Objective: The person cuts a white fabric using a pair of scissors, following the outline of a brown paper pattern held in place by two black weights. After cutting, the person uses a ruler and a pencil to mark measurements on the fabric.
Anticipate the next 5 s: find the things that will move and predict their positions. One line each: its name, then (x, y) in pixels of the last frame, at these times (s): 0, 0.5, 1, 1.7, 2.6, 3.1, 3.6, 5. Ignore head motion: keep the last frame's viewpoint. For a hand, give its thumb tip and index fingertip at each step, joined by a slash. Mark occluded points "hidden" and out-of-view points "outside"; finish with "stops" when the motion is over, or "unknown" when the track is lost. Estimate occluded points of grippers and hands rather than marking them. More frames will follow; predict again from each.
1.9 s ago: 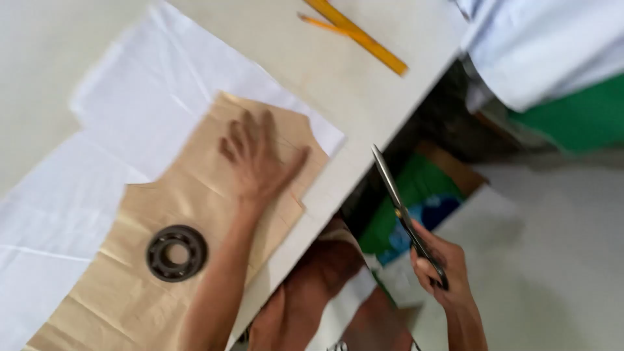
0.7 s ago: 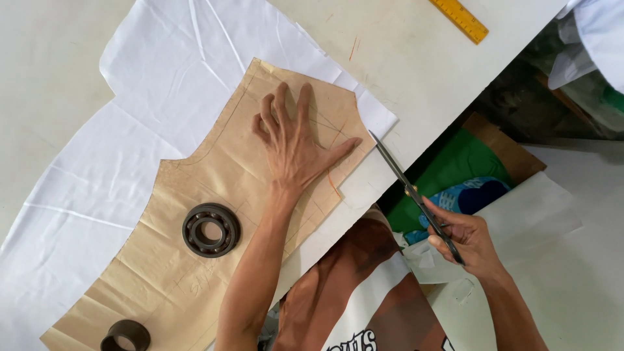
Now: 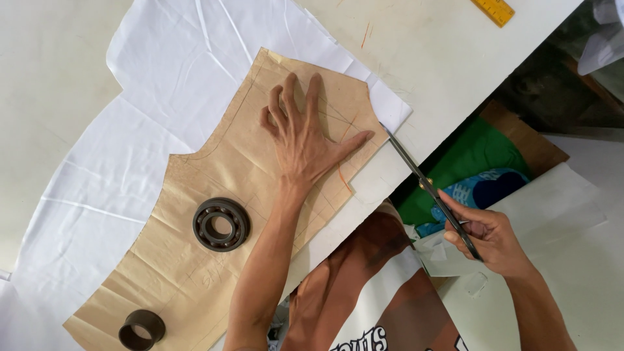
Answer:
black tailor's scissors: (431, 190) (428, 187) (423, 188) (412, 185) (403, 182) (396, 179) (396, 179) (383, 170)
left hand: (372, 136)/(319, 78) (374, 137)/(319, 78) (374, 137)/(320, 77) (375, 137)/(320, 77) (376, 137)/(322, 76) (375, 132)/(332, 75) (375, 130)/(336, 76) (369, 127)/(359, 89)
right hand: (447, 237)/(442, 192) (441, 235)/(436, 190) (435, 236)/(432, 191) (417, 230)/(418, 190) (405, 227)/(410, 186) (397, 224)/(404, 185) (395, 223)/(402, 185) (376, 216)/(390, 178)

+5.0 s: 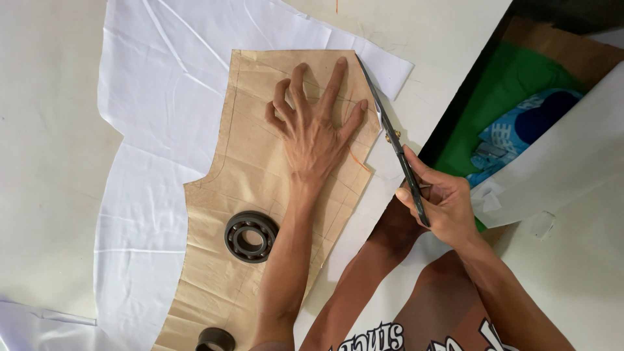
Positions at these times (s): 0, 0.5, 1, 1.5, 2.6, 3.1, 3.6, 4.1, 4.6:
black tailor's scissors: (394, 141) (389, 139) (384, 137) (378, 135) (368, 130) (368, 128) (433, 127) (471, 96) (490, 27)
small white fabric scrap: (388, 74) (388, 74) (388, 74) (388, 74) (388, 74) (388, 74) (439, 70) (433, 72) (433, 72)
left hand: (365, 100)/(341, 62) (365, 101)/(341, 63) (362, 100)/(341, 62) (351, 98)/(341, 63) (353, 98)/(342, 62) (349, 99)/(339, 62) (358, 101)/(337, 64) (326, 83)/(325, 66) (354, 69)/(262, 63)
right hand: (398, 193)/(404, 148) (390, 192)/(397, 146) (382, 189)/(394, 145) (374, 189)/(388, 145) (359, 183)/(374, 140) (362, 181)/(375, 139) (428, 179)/(442, 133) (493, 155)/(489, 98) (555, 64)/(507, 17)

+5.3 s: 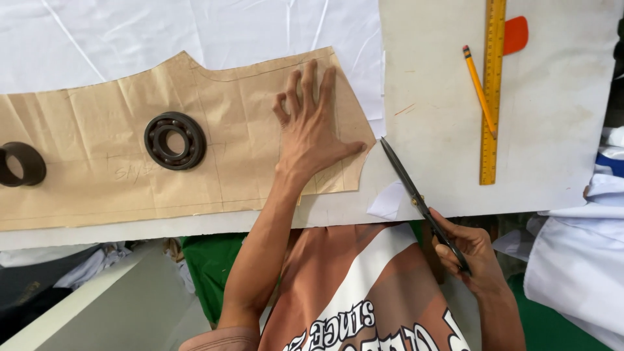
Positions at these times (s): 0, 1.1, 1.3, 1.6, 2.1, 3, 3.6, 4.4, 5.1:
black tailor's scissors: (422, 206) (415, 197) (414, 196) (414, 196) (412, 191) (407, 181) (403, 174) (399, 164) (392, 151)
right hand: (440, 240)/(432, 210) (420, 241)/(425, 203) (420, 240)/(424, 203) (420, 240)/(424, 204) (417, 233)/(421, 197) (411, 227)/(417, 189) (407, 219)/(413, 182) (404, 211)/(410, 172) (396, 197)/(402, 158)

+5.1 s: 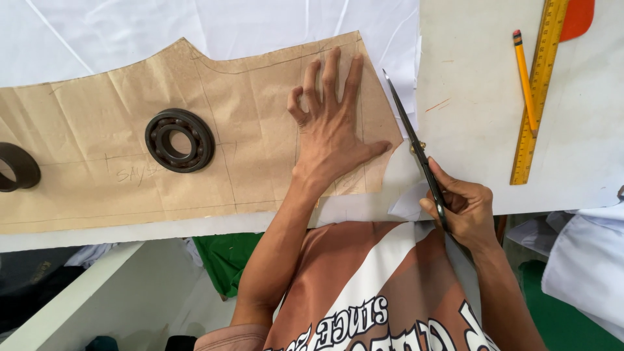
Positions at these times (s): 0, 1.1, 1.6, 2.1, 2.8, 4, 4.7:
black tailor's scissors: (418, 152) (412, 135) (411, 129) (410, 123) (407, 116) (568, 20) (541, 1)
left hand: (390, 149)/(359, 60) (389, 150)/(359, 60) (388, 148)/(360, 60) (390, 148)/(359, 60) (388, 147)/(358, 60) (386, 150)/(381, 70) (393, 148)/(387, 64)
right hand: (421, 202)/(429, 160) (416, 187)/(422, 144) (416, 182)/(422, 137) (419, 180)/(423, 133) (412, 173)/(420, 126) outside/(585, 11) (615, 13)/outside

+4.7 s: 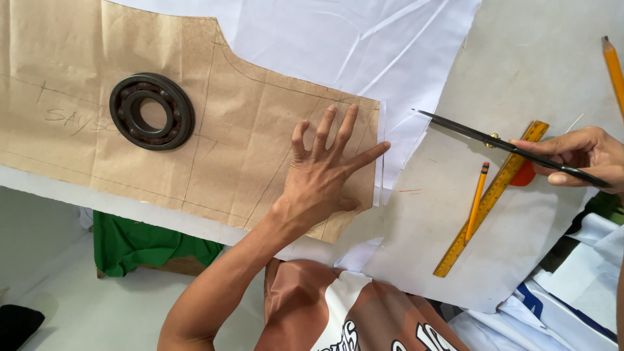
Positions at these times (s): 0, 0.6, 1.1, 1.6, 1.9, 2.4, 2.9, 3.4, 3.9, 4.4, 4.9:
black tailor's scissors: (504, 145) (503, 140) (498, 136) (487, 137) (485, 140) (473, 141) (468, 137) (461, 133) (452, 132) (444, 129) (446, 128)
left hand: (358, 208)/(388, 142) (361, 209)/(389, 141) (360, 210)/(389, 141) (361, 211)/(388, 143) (358, 212)/(387, 144) (358, 213)/(387, 145) (359, 214)/(387, 145) (358, 214)/(387, 146) (358, 215)/(386, 148) (355, 214)/(388, 149) (304, 131)/(326, 120)
right hand: (544, 182)/(517, 145) (546, 175)/(516, 137) (544, 172)/(512, 135) (532, 172)/(498, 135) (524, 177)/(493, 141) (515, 180)/(485, 141) (507, 176)/(479, 134) (502, 172)/(474, 131) (491, 169)/(466, 130) (484, 170)/(455, 126) (486, 167)/(458, 126)

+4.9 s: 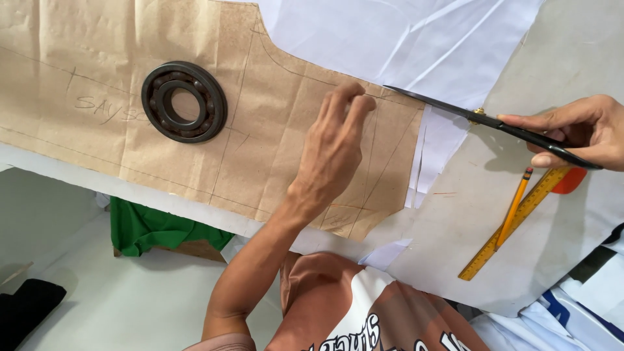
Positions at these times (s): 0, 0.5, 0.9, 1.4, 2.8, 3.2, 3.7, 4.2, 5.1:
black tailor's scissors: (489, 122) (483, 119) (480, 115) (475, 114) (450, 103) (438, 101) (432, 100) (431, 98) (415, 95)
left hand: (343, 121)/(369, 109) (360, 114)/(333, 108) (363, 108)/(331, 108) (361, 109)/(332, 107) (362, 119)/(313, 90) (364, 117)/(311, 91) (348, 102)/(311, 86) (319, 87)/(258, 31) (319, 86)/(266, 24)
right hand: (532, 165)/(504, 120) (524, 162)/(496, 116) (523, 160)/(494, 111) (517, 160)/(487, 111) (494, 148)/(465, 100) (479, 146)/(455, 95) (473, 147)/(444, 94) (474, 146)/(443, 94) (453, 143)/(428, 92)

